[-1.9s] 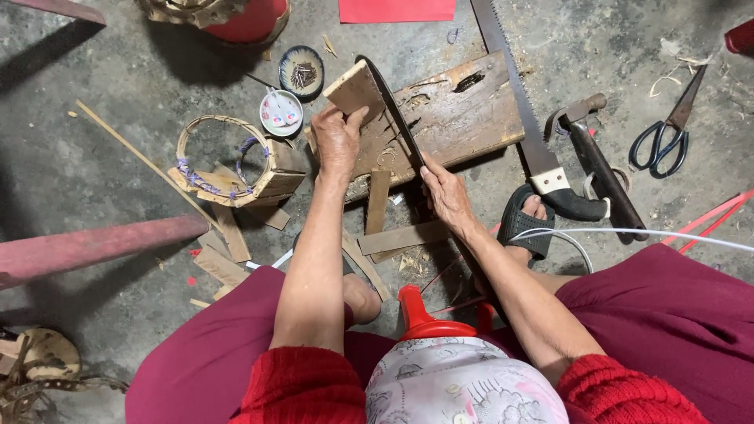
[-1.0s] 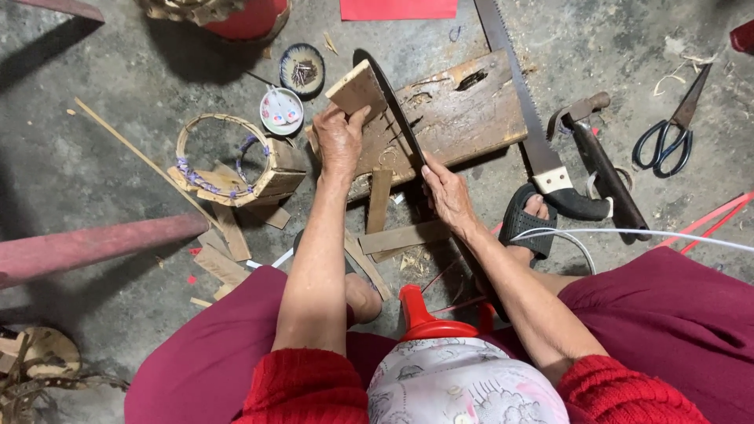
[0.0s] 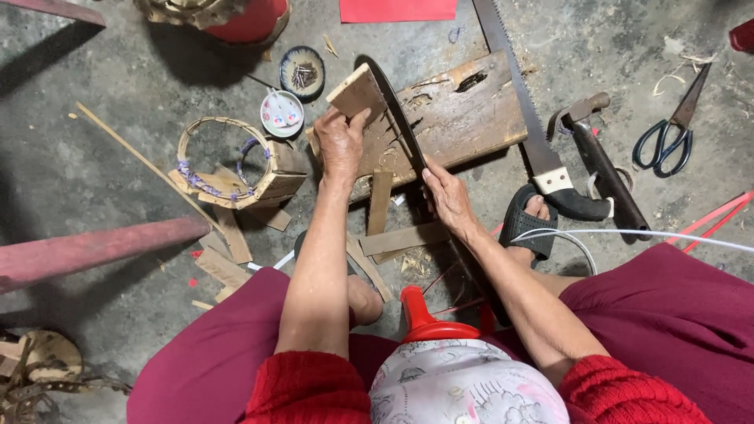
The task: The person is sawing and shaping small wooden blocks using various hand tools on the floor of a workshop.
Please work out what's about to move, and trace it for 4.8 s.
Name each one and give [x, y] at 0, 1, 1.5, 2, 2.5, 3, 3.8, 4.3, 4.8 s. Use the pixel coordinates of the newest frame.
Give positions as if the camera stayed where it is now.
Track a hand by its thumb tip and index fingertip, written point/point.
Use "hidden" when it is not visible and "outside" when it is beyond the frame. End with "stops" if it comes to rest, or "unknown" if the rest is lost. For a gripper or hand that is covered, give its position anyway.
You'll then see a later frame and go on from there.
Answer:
hooked billhook knife with long handle: [426, 178] [455, 167] [478, 175] [459, 221] [406, 253] [436, 213] [546, 183] [558, 192] [473, 209]
wide pale wooden slat: [364, 102] [373, 113] [428, 200] [351, 228] [300, 221] [317, 239] [425, 261] [443, 285] [383, 255]
left hand: [376, 111]/[368, 102] [397, 147]/[389, 134] [447, 245]/[430, 173] [336, 223]/[308, 156] [298, 220]/[289, 186] [309, 227]/[300, 172] [426, 260]/[427, 218] [457, 277]/[453, 253] [371, 201]/[379, 183]
right hand: [428, 171]/[422, 156] [456, 162]/[449, 142] [482, 181]/[477, 152] [462, 230]/[453, 201] [420, 263]/[404, 245] [439, 238]/[424, 213] [499, 198]/[536, 138] [499, 214]/[540, 147] [465, 213]/[462, 174]

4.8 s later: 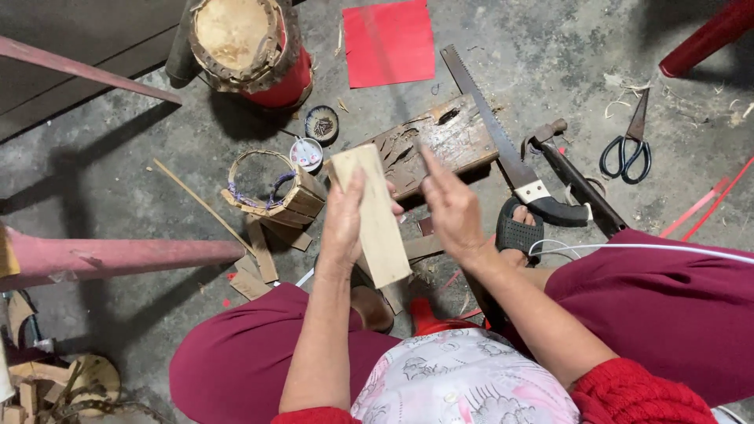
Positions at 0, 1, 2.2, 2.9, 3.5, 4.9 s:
hooked billhook knife with long handle: [434, 177] [438, 165] [440, 169] [426, 184] [416, 196] [420, 196]
wide pale wooden slat: [371, 216] [371, 216] [326, 184] [346, 141] [353, 134] [322, 144]
left hand: [359, 169]/[367, 165] [372, 170]/[379, 166] [304, 152]/[311, 140] [338, 131]/[325, 132] [357, 134]/[351, 132] [289, 136]/[294, 138]
right hand: [428, 180]/[423, 153] [433, 165]/[433, 141] [438, 171]/[437, 151] [425, 182]/[420, 166] [415, 188]/[409, 177] [414, 196]/[414, 178]

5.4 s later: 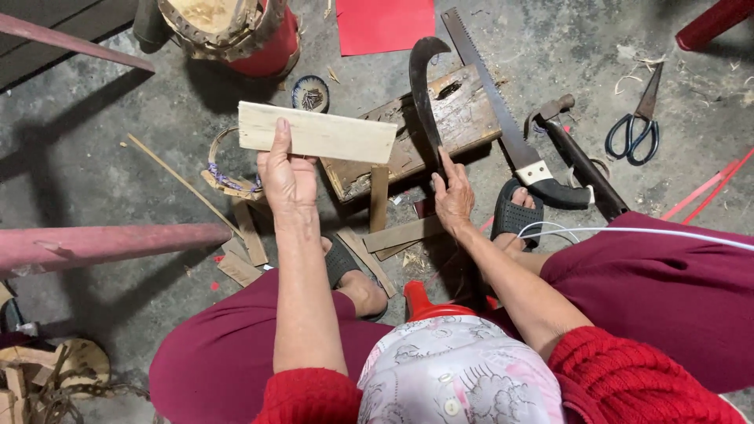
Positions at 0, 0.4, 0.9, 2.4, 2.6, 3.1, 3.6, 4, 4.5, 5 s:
wide pale wooden slat: [318, 133] [327, 144] [368, 145] [409, 158] [407, 155] [404, 150] [402, 149] [378, 158] [365, 150] [353, 114]
narrow tan wooden slat: [378, 199] [378, 199] [378, 199] [394, 178] [391, 177] [383, 167] [383, 168] [358, 172] [344, 165] [322, 133]
grey-brown wooden slat: [404, 233] [404, 233] [404, 233] [404, 233] [404, 233] [404, 233] [404, 233] [404, 233] [397, 249] [435, 157]
left hand: [282, 117]/[282, 118] [295, 123]/[288, 131] [355, 125]/[341, 122] [393, 173]/[391, 173] [402, 173]/[395, 168] [397, 162]/[389, 159] [398, 165]/[389, 162] [371, 167]/[362, 165] [358, 161]/[348, 158] [349, 129]/[336, 115]
right hand: [434, 176]/[440, 148] [439, 179]/[443, 149] [413, 155]/[404, 172] [414, 183]/[425, 168] [412, 183]/[422, 164] [413, 179]/[422, 156] [413, 178]/[423, 154] [423, 218]/[423, 216] [417, 241]/[416, 240] [424, 182]/[431, 168]

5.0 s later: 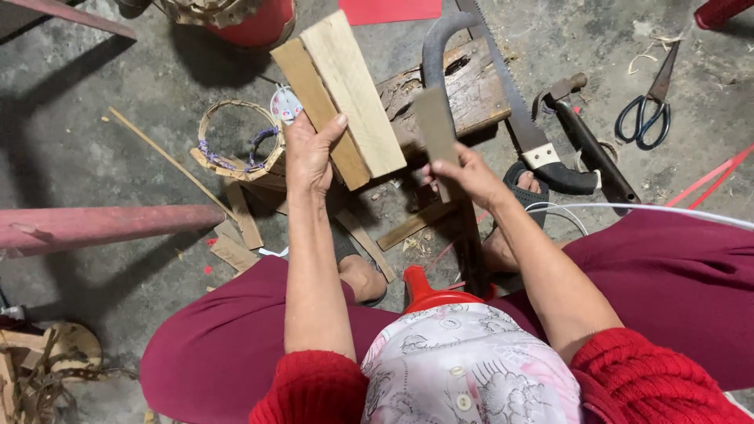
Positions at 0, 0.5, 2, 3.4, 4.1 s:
wide pale wooden slat: [353, 94] [407, 120] [407, 134] [387, 173] [397, 170]
narrow tan wooden slat: [320, 114] [374, 131] [376, 144] [367, 185] [374, 190]
grey-brown wooden slat: [438, 141] [458, 108] [442, 128] [409, 159] [416, 165]
left hand: [349, 110]/[334, 95] [397, 133]/[383, 118] [397, 147]/[386, 134] [387, 184]/[375, 177] [383, 185]/[375, 182]
right hand: [426, 168]/[434, 153] [464, 119]/[457, 122] [431, 150]/[434, 131] [410, 185]/[426, 153] [437, 169]/[450, 155]

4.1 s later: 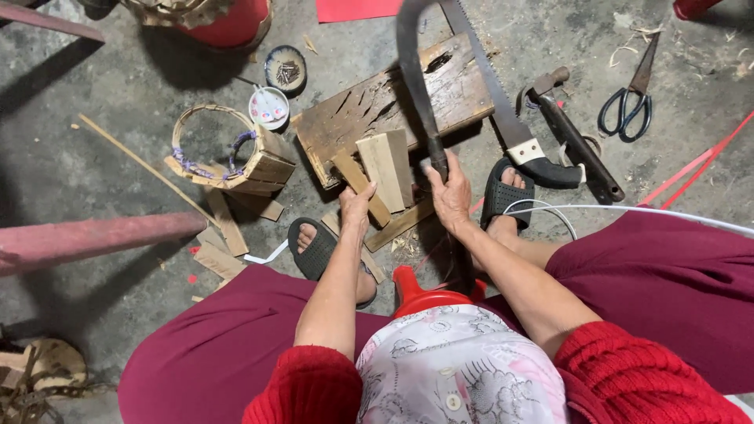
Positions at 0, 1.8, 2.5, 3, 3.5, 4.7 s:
hooked billhook knife with long handle: [438, 155] hidden [570, 137] stops
partly built wooden drum frame with hoops: [231, 151] [231, 151] [231, 151] [233, 145] [188, 125] [392, 73]
left hand: [372, 183]/[363, 180] [382, 188]/[365, 189] [284, 159]/[252, 139] [244, 181]/[242, 177] [217, 171]/[205, 162] [303, 123]/[325, 103]
right hand: [425, 167]/[438, 151] [681, 148]/[706, 159] [573, 166]/[590, 154] [703, 230]/[708, 211] unknown

